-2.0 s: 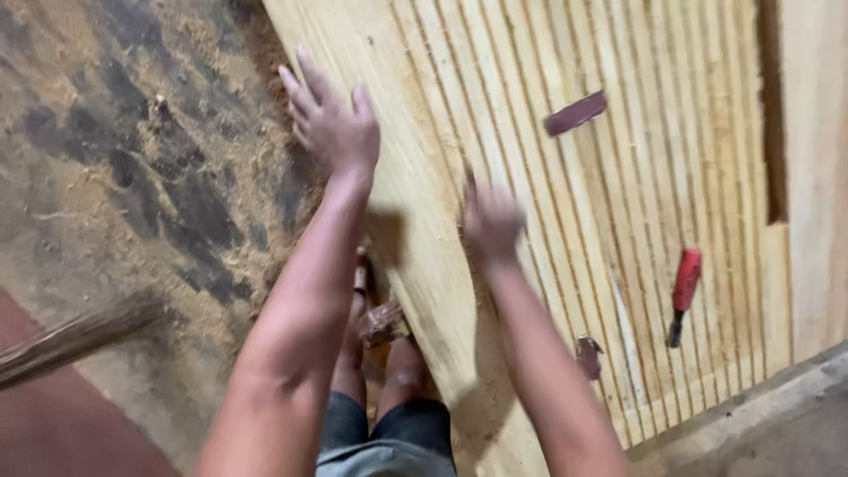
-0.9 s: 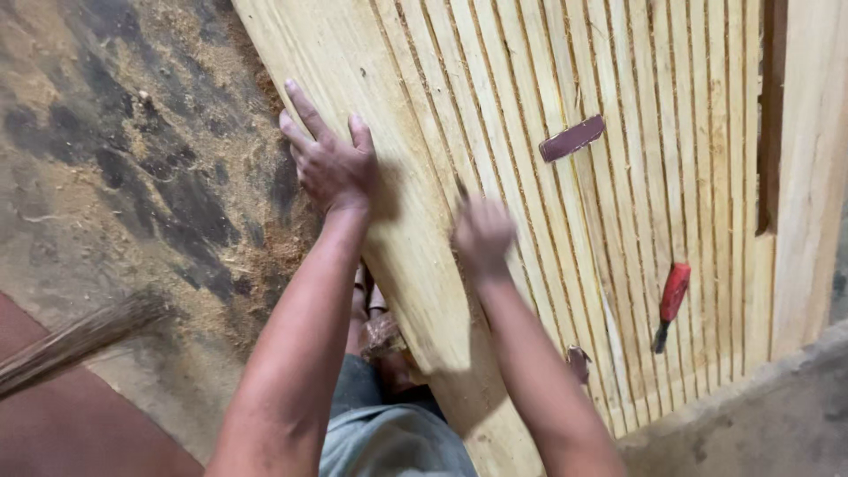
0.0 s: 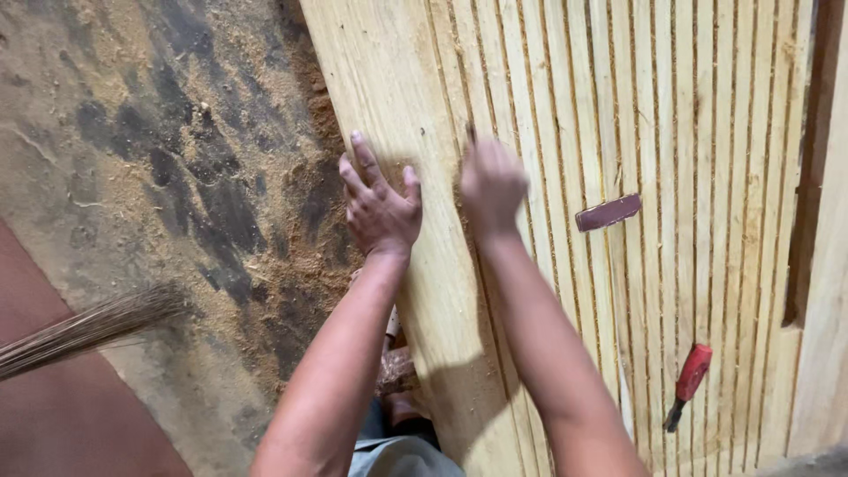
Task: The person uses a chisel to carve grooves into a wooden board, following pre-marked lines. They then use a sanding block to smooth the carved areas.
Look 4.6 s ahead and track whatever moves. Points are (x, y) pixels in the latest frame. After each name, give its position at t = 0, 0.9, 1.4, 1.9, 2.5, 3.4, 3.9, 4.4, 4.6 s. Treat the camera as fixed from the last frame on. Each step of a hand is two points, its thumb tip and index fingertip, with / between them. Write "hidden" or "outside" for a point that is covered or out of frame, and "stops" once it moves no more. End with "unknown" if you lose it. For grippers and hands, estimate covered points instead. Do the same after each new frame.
small folded piece of sandpaper: (470, 134) outside (489, 234) (498, 268) (482, 184) outside hidden hidden hidden
left hand: (404, 169)/(350, 135) (411, 182)/(356, 145) (411, 189)/(355, 152) (409, 187)/(353, 153) (385, 141)/(319, 97) (366, 65)/(297, 5) (359, 68)/(288, 8) stops
right hand: (475, 143)/(476, 146) outside/(456, 15) (490, 233)/(489, 233) (499, 255)/(502, 261) (475, 172)/(479, 170) outside outside outside outside

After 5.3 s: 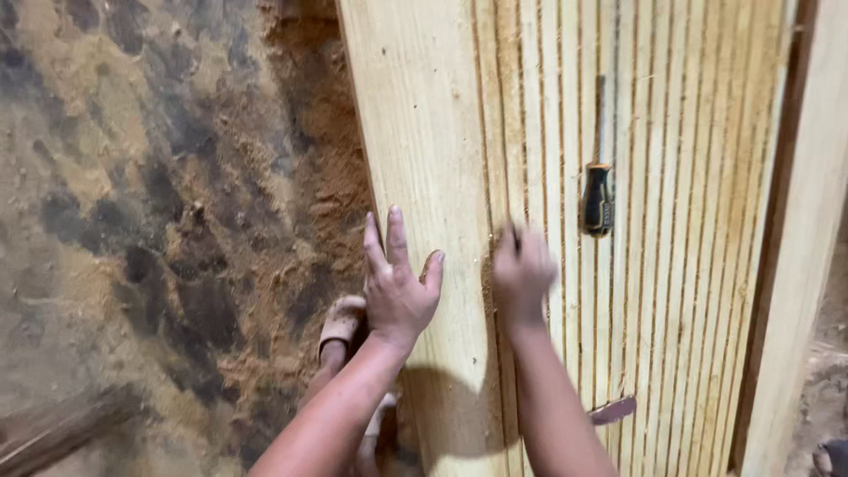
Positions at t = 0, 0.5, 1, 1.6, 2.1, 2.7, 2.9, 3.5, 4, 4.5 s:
small folded piece of sandpaper: (514, 236) (522, 255) (534, 329) (558, 438) (569, 465) outside outside outside outside outside
left hand: (438, 252)/(389, 207) (449, 269)/(400, 223) (455, 299)/(412, 268) (458, 302)/(415, 279) (453, 293)/(404, 277) (455, 287)/(397, 269) (452, 285)/(396, 269) (442, 290)/(392, 272) (438, 277)/(386, 262) (442, 278)/(387, 261)
right hand: (507, 213)/(508, 218) (517, 250)/(521, 242) (536, 349)/(537, 349) (556, 447)/(557, 453) (571, 475)/outside outside outside outside outside outside

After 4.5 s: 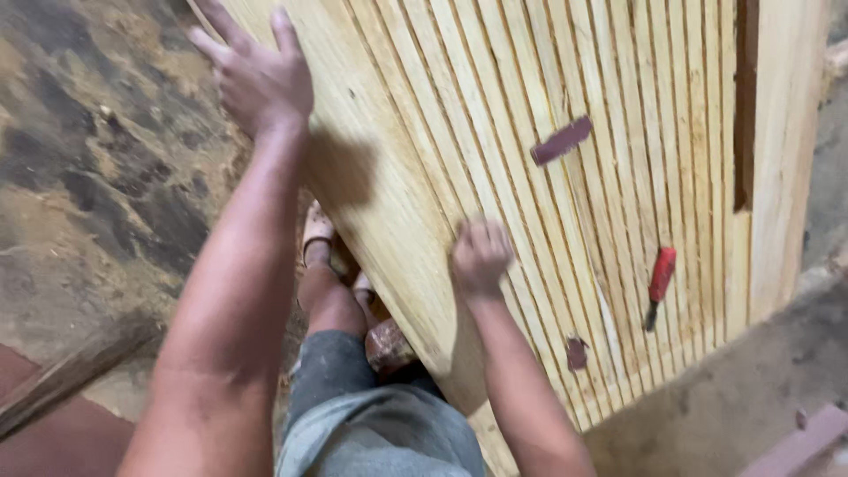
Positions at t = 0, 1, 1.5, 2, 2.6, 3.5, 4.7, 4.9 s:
small folded piece of sandpaper: (465, 229) (454, 223) (468, 241) (470, 243) (447, 180) (440, 174) outside (404, 72)
left hand: (270, 14)/outside (278, 27)/outside (277, 21)/outside (285, 27)/(194, 0) (295, 38)/(203, 13) (284, 25)/outside (299, 36)/outside (299, 36)/outside
right hand: (462, 208)/(465, 211) (448, 204)/(449, 206) (464, 222)/(464, 225) (463, 223)/(464, 225) (452, 183)/(450, 187) (440, 166)/(439, 164) outside (414, 64)/(408, 59)

